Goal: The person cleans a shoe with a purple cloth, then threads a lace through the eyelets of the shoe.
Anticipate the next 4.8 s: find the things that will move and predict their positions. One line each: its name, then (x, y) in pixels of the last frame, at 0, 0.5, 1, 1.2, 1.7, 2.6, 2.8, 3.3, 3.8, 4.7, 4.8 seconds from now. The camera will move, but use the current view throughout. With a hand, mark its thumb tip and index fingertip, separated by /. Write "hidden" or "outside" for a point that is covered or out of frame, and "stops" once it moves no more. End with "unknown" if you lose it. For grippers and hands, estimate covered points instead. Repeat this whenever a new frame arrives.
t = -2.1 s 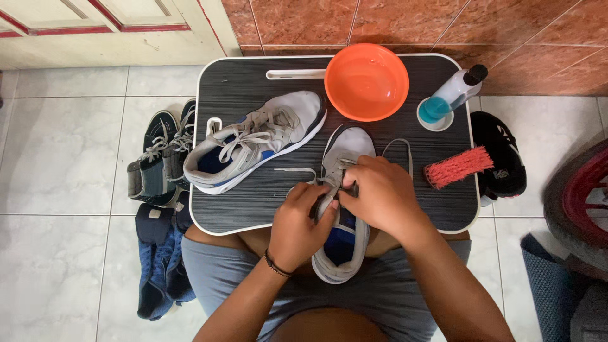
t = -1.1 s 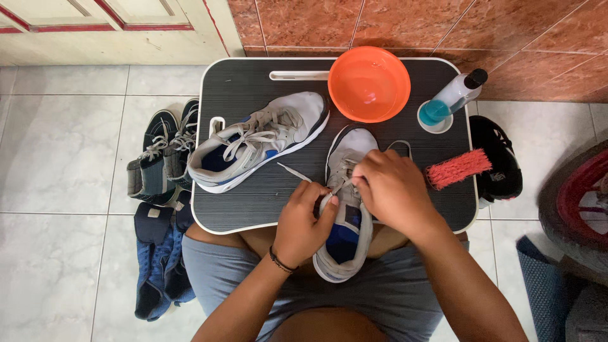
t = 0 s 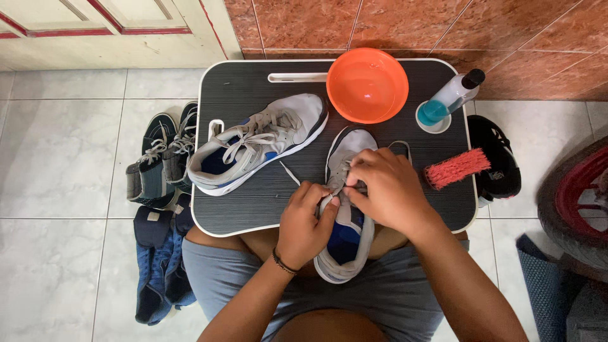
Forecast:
grey and blue sneaker: (347, 204) (349, 203) (347, 204) (348, 203) (347, 204) (354, 203) (355, 203) (358, 203) (353, 204) (358, 210) (358, 209)
grey shoelace: (341, 180) (360, 178) (342, 183) (372, 173) (346, 183) (360, 184) (391, 182) (379, 183) (356, 189) stops
left hand: (335, 199)/(330, 198) (335, 200)/(330, 199) (335, 199)/(330, 199) (334, 202)/(328, 202) (334, 199)/(329, 200) (340, 201)/(336, 197) (339, 201)/(336, 192) (358, 196)/(355, 195) (246, 168)/(264, 211) (349, 194)/(345, 193) (349, 191)/(346, 192)
right hand: (351, 192)/(355, 188) (419, 155)/(423, 142) (352, 189)/(355, 190) (429, 148)/(430, 151) (354, 192)/(361, 191) (373, 188)/(376, 188) (430, 168)/(429, 163) (355, 233)/(382, 209) (360, 229)/(376, 218) (374, 222)/(382, 208) (375, 220)/(381, 208)

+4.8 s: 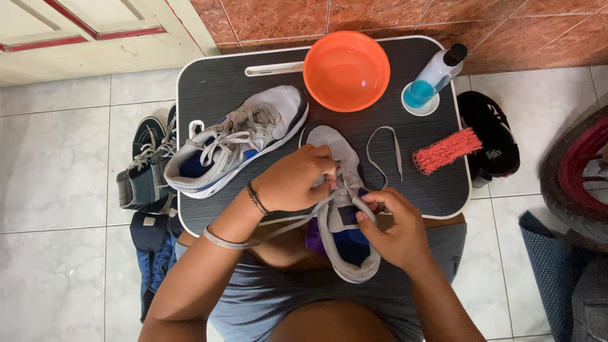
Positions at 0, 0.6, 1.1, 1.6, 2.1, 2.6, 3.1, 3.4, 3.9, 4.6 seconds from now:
grey shoelace: (337, 185) (340, 185) (334, 180) (325, 180) (342, 183) (338, 179) (325, 187) (305, 176) (322, 182) (319, 181)
left hand: (330, 184)/(327, 186) (336, 188)/(335, 188) (329, 180)/(330, 173) (303, 163)/(305, 165) (331, 185)/(331, 185) (319, 175)/(330, 170) (312, 190)/(308, 190) (224, 121)/(227, 118) (311, 188)/(311, 186) (294, 160)/(294, 158)

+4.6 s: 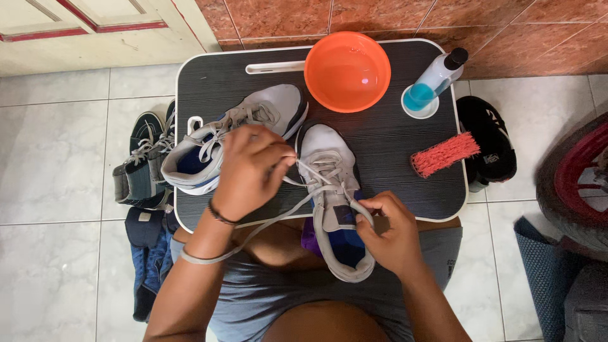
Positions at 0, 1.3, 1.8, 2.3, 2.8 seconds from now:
grey shoelace: (317, 181) (323, 172) (332, 173) (323, 171) (320, 172)
left hand: (293, 159)/(293, 157) (326, 228)/(322, 186) (326, 220)/(339, 217) (324, 216)/(336, 212) (326, 213)/(337, 211)
right hand: (360, 215)/(360, 203) (349, 181)/(339, 175) (363, 171)/(354, 167) (349, 180)/(343, 179) (353, 171)/(334, 157)

